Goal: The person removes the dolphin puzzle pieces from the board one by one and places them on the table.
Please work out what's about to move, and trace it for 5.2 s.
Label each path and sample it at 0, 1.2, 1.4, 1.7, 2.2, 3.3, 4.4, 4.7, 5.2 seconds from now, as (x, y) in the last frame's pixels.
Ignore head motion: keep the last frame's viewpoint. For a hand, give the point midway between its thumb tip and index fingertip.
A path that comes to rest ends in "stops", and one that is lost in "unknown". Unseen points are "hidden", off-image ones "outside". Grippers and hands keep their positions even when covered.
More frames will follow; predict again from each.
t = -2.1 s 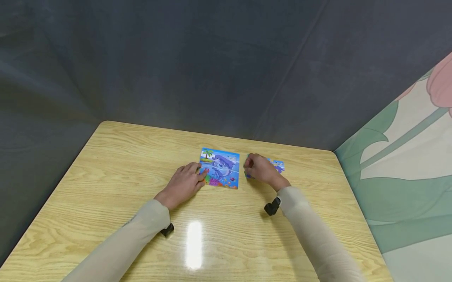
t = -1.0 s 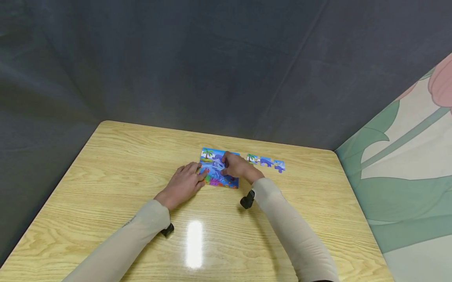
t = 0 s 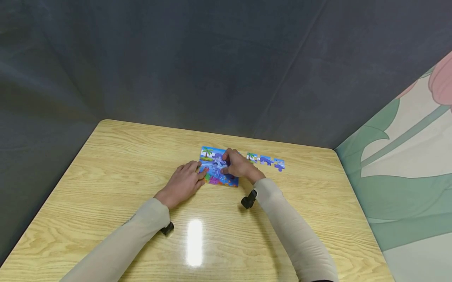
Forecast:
purple dolphin-face puzzle piece: (219, 164) (218, 164) (220, 164) (226, 164) (246, 163) (268, 175) stops
right hand: (227, 167) (226, 165) (228, 163) (235, 161) (254, 161) (277, 169) stops

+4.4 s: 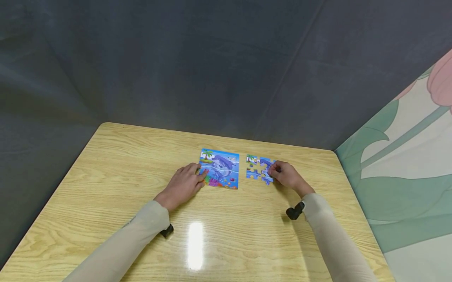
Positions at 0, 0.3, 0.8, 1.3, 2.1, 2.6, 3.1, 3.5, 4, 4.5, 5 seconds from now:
blue dolphin-tail puzzle piece: (232, 170) (232, 170) (232, 170) (232, 170) (232, 170) (232, 170) (232, 169) (232, 168) (232, 167) (241, 168) (259, 166)
right hand: (274, 172) (274, 172) (274, 172) (275, 169) (245, 170) (238, 171) (238, 171) (238, 170) (238, 171) (250, 167) (268, 164)

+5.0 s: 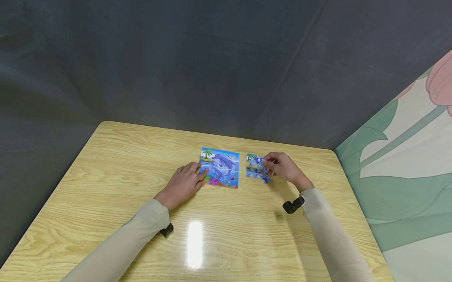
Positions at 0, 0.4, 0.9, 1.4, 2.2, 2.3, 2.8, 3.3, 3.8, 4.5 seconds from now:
blue dolphin-tail puzzle piece: (259, 165) (267, 168) (279, 171) (283, 178) stops
right hand: (268, 163) (277, 165) (287, 168) (294, 173) (289, 176) (289, 176) (288, 175) (289, 175) (274, 168) (215, 174)

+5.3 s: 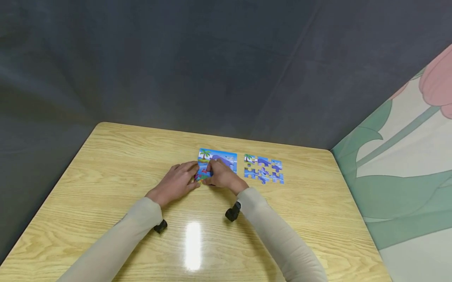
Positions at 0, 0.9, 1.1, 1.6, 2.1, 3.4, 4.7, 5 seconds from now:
green coral corner puzzle piece: (203, 177) (204, 177) (204, 177) (204, 176) (205, 172) (250, 181) (249, 187) (250, 187)
right hand: (210, 177) (213, 173) (214, 173) (215, 170) (216, 168) (260, 177) (259, 185) (260, 185)

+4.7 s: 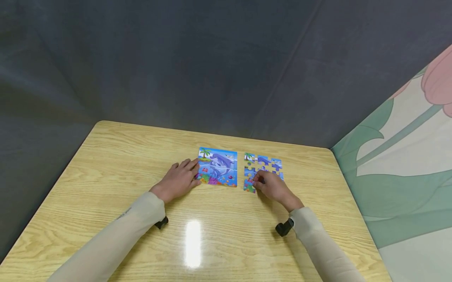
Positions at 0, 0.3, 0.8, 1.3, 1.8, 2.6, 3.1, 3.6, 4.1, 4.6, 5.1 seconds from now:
pink coral puzzle piece: (217, 180) (217, 180) (217, 180) (217, 180) (217, 180) (217, 180) (216, 179) (216, 178) (217, 173) (225, 174) (239, 173)
right hand: (259, 184) (260, 184) (259, 183) (245, 179) (230, 178) (224, 178) (224, 178) (224, 177) (225, 174) (234, 170) (248, 170)

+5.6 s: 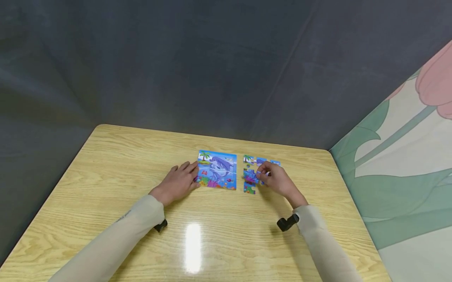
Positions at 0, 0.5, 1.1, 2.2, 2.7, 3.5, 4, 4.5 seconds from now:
pink coral puzzle piece: (252, 178) (262, 181) (266, 189) (266, 191) (266, 191) (265, 193) hidden hidden
right hand: (262, 175) (271, 179) (275, 186) (273, 187) (273, 184) (248, 176) (237, 178) (232, 182)

